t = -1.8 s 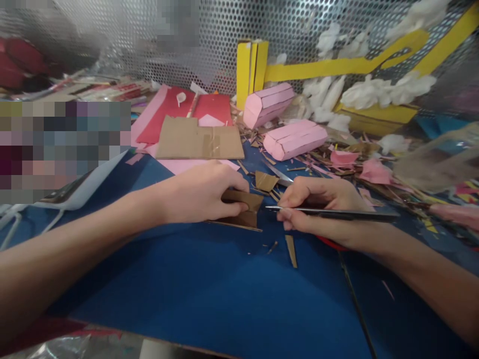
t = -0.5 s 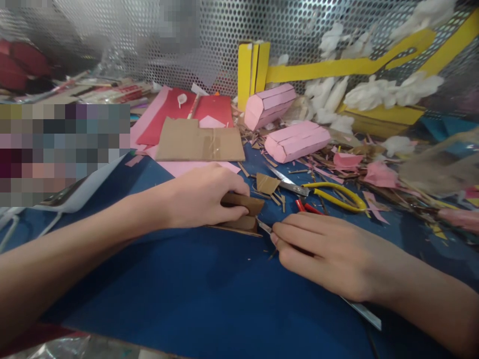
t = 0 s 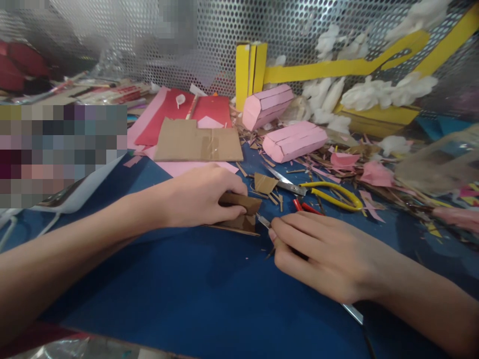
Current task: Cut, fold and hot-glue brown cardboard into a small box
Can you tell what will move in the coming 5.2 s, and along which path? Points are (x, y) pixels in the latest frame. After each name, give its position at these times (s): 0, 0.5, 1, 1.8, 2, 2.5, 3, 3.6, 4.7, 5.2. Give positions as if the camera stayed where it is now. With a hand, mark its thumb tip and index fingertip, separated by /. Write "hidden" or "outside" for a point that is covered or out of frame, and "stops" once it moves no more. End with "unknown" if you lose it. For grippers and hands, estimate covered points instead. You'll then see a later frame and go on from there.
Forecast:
metal craft knife: (311, 269) (312, 273) (310, 273) (309, 273) (309, 273) (309, 272) (308, 271) (327, 244) (325, 234) (330, 235)
right hand: (277, 252)/(282, 259) (277, 254)/(279, 258) (275, 254)/(278, 257) (273, 251)/(278, 257) (273, 251)/(277, 255) (276, 248)/(277, 253) (278, 242)/(277, 250) (278, 228)/(280, 241) (279, 225)/(281, 234) (281, 227)/(285, 240)

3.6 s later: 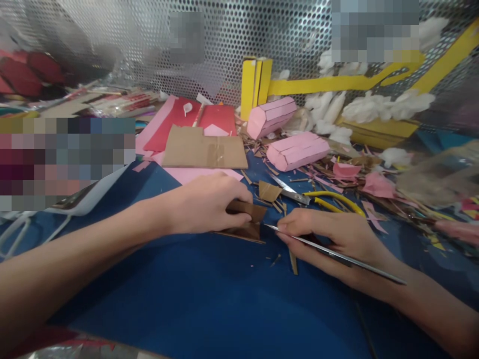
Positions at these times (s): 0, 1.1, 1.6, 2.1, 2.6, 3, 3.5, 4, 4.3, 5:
metal craft knife: (333, 254) (331, 244) (336, 245) (330, 238) (328, 235) (334, 237) (329, 241) (367, 258) (299, 242) (289, 239)
right hand: (284, 236)/(286, 249) (285, 233)/(287, 243) (287, 235)/(290, 248) (283, 230)/(283, 238) (281, 231)/(288, 240) (285, 231)/(288, 239) (283, 235)/(287, 242) (307, 216)/(286, 205) (278, 228)/(264, 222) (267, 225)/(262, 225)

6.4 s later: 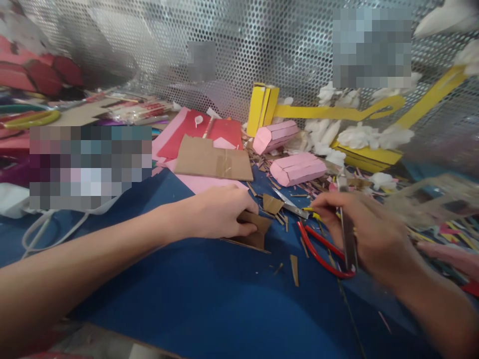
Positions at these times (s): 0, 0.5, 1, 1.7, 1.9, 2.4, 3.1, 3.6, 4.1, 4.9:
folded brown cardboard box: (251, 231) (251, 231) (252, 233) (284, 215) (293, 214) (297, 237) (298, 240) (301, 234) (312, 234) (311, 224)
metal craft knife: (347, 227) (319, 213) hidden hidden hidden hidden hidden hidden hidden hidden
small trapezoid cardboard piece: (272, 204) (272, 204) (273, 204) (332, 206) (340, 203) (303, 240) (298, 243) (293, 234) (287, 233) (286, 225)
left hand: (250, 228)/(242, 229) (249, 226)/(245, 230) (269, 219)/(262, 213) (287, 224)/(305, 198) (298, 243)/(301, 208) (296, 270)/(320, 226) (292, 266)/(312, 224) (288, 258)/(311, 220) (292, 260)/(321, 220) (279, 248)/(309, 204)
right hand: (318, 208)/(305, 209) (334, 205)/(308, 183) (276, 208)/(271, 200) (368, 208)/(355, 195) (371, 207)/(358, 198) (337, 231)/(331, 237) (341, 241)/(338, 247) (348, 242)/(330, 228) (316, 265)/(341, 222) (321, 251)/(345, 223)

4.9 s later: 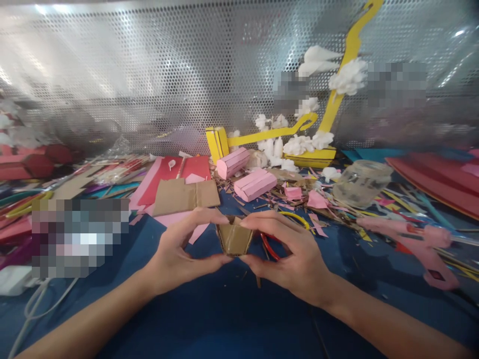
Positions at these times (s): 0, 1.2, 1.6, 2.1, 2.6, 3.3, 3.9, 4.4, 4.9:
folded brown cardboard box: (232, 236) (232, 236) (230, 239) (213, 229) (220, 226) (208, 226) (214, 237) stops
small trapezoid cardboard piece: (236, 239) (236, 238) (239, 236) (257, 234) stops
pink hot glue gun: (416, 241) (416, 241) (416, 241) (416, 241) (409, 231) (336, 242) (282, 250) (284, 263) (283, 261)
left hand: (224, 260)/(224, 224) (225, 256)/(227, 222) (226, 256)/(232, 224) (219, 242)/(208, 243) (219, 238)/(226, 206) (200, 231)/(214, 213) (213, 246)/(221, 227) stops
right hand: (243, 254)/(242, 231) (241, 255)/(241, 229) (246, 236)/(248, 237) (319, 251)/(313, 243) (402, 241)/(422, 257) unknown

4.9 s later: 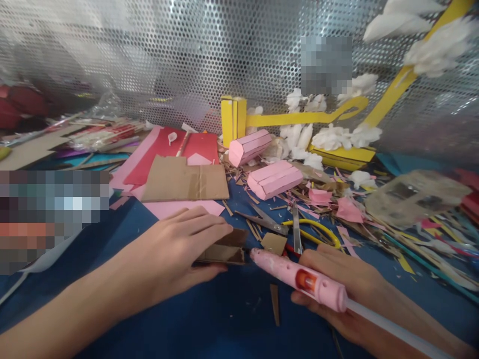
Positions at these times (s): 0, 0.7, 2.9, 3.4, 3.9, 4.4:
folded brown cardboard box: (222, 247) (223, 251) (224, 261) (225, 261) (224, 260) (223, 255)
pink hot glue gun: (300, 279) (299, 277) hidden hidden hidden (314, 273)
left hand: (220, 259)/(236, 235) (210, 256)/(237, 237) (204, 262)/(239, 245) (204, 264)/(239, 245) (203, 262)/(240, 245) (205, 258)/(241, 238)

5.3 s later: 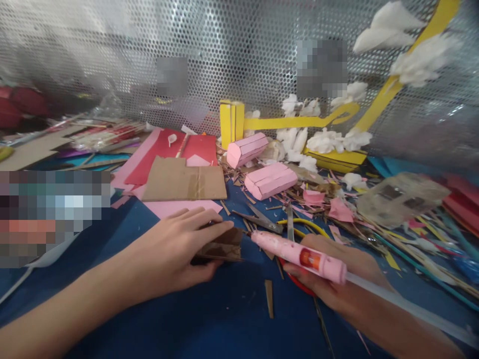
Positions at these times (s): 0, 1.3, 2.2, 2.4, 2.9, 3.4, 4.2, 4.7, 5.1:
folded brown cardboard box: (219, 244) (219, 244) (219, 245) (219, 245) (219, 245) (218, 243) (219, 246) (214, 231) (205, 205)
pink hot glue gun: (302, 256) (299, 257) (291, 264) (296, 261) (298, 259) (297, 257) (293, 265) (368, 259) (435, 253)
left hand: (211, 254)/(236, 229) (212, 253)/(235, 229) (211, 252)/(235, 229) (211, 252)/(235, 229) (211, 253)/(235, 229) (211, 253)/(235, 229) (206, 255)/(234, 234) (208, 245)/(228, 219) (215, 222)/(214, 189)
right hand: (287, 264)/(305, 273) (287, 264)/(307, 275) (284, 270)/(303, 276) (285, 268)/(305, 277) (285, 267)/(293, 266) (286, 263)/(301, 273) (284, 274)/(300, 281) unknown

